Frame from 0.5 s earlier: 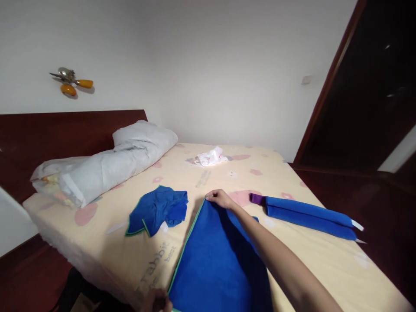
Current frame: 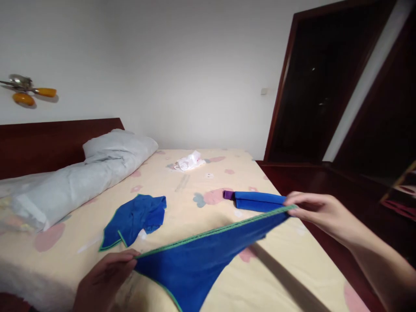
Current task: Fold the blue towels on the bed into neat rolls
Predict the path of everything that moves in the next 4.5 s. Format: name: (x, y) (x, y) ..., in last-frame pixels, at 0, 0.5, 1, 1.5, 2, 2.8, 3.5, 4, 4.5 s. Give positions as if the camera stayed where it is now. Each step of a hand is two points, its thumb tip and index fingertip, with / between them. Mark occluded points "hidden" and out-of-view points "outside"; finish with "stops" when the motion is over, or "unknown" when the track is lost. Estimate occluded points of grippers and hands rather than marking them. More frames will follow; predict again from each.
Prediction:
blue towel with green trim: (202, 258) (273, 279) (241, 254) (246, 258) (245, 256) (246, 269) (247, 264) stops
left hand: (134, 264)/(128, 258) (171, 214)/(166, 214) (203, 208)/(203, 209) (203, 218)/(206, 213) (193, 284)/(208, 271) (189, 306)/(194, 299) (192, 277)/(190, 269) (196, 283)/(194, 274) (225, 311)/(233, 298)
right hand: (289, 211)/(285, 208) (378, 256)/(367, 253) (276, 217)/(275, 217) (281, 223)/(279, 221) outside/(305, 308) outside (326, 310)/(320, 307) outside outside/(283, 309)

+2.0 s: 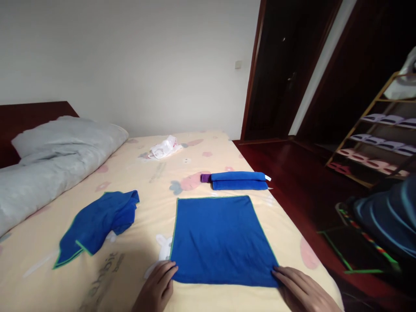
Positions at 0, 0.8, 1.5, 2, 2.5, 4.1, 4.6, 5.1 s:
blue towel with green trim: (220, 238) (221, 250) (221, 245) (221, 247) (222, 246) hidden (224, 249) (226, 250)
left hand: (168, 280)/(182, 264) (164, 303)/(170, 293) (167, 274)/(166, 265) (171, 278)/(169, 269) (200, 299)/(207, 283) unknown
right hand: (283, 290)/(270, 272) (295, 299)/(284, 281) (286, 269)/(282, 265) (285, 277)/(292, 284) (259, 302)/(252, 281) unknown

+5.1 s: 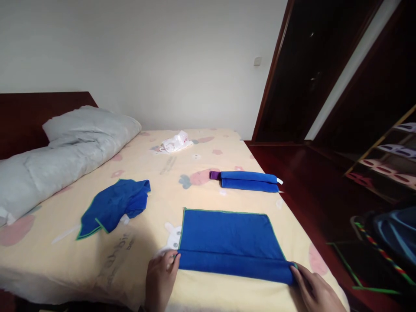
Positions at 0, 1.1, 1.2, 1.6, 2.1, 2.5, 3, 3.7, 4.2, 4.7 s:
blue towel with green trim: (231, 244) (229, 244) (230, 244) (228, 243) (228, 242) (229, 235) (228, 236) (228, 235) (227, 234) (226, 226)
left hand: (179, 257)/(177, 255) (188, 270)/(197, 252) (179, 269)/(192, 251) (171, 263)/(183, 256) (171, 261)/(184, 251) (179, 242)/(182, 236) (179, 238)/(181, 232) (216, 262)/(223, 242) (180, 245)/(192, 237) (182, 224)/(183, 216)
right hand: (293, 272)/(289, 267) (276, 286)/(269, 259) (284, 286)/(275, 259) (287, 271)/(281, 257) (287, 266)/(280, 259) (287, 257)/(280, 252) (283, 248)/(279, 237) (244, 267)/(238, 245) (276, 257)/(265, 240) (272, 231)/(270, 232)

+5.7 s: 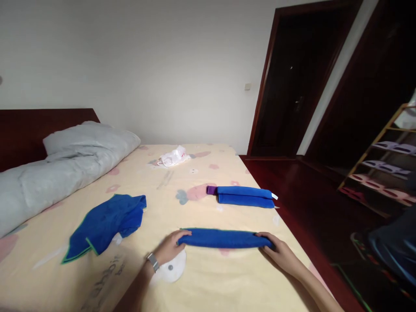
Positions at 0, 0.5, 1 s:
blue towel with green trim: (224, 238) (222, 227) (224, 227)
left hand: (183, 242)/(191, 234) (186, 224)/(184, 226) (187, 220)/(185, 221)
right hand: (262, 244)/(256, 235) (258, 228)/(264, 238) unknown

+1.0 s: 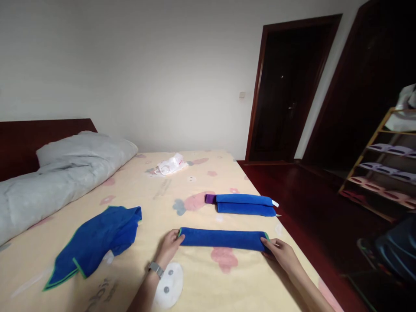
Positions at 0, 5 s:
blue towel with green trim: (224, 239) (238, 215)

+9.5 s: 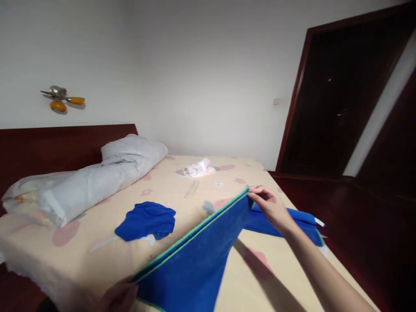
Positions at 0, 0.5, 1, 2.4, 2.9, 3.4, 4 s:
blue towel with green trim: (195, 260) (228, 271) (254, 279) hidden (262, 295) (261, 283) (260, 288)

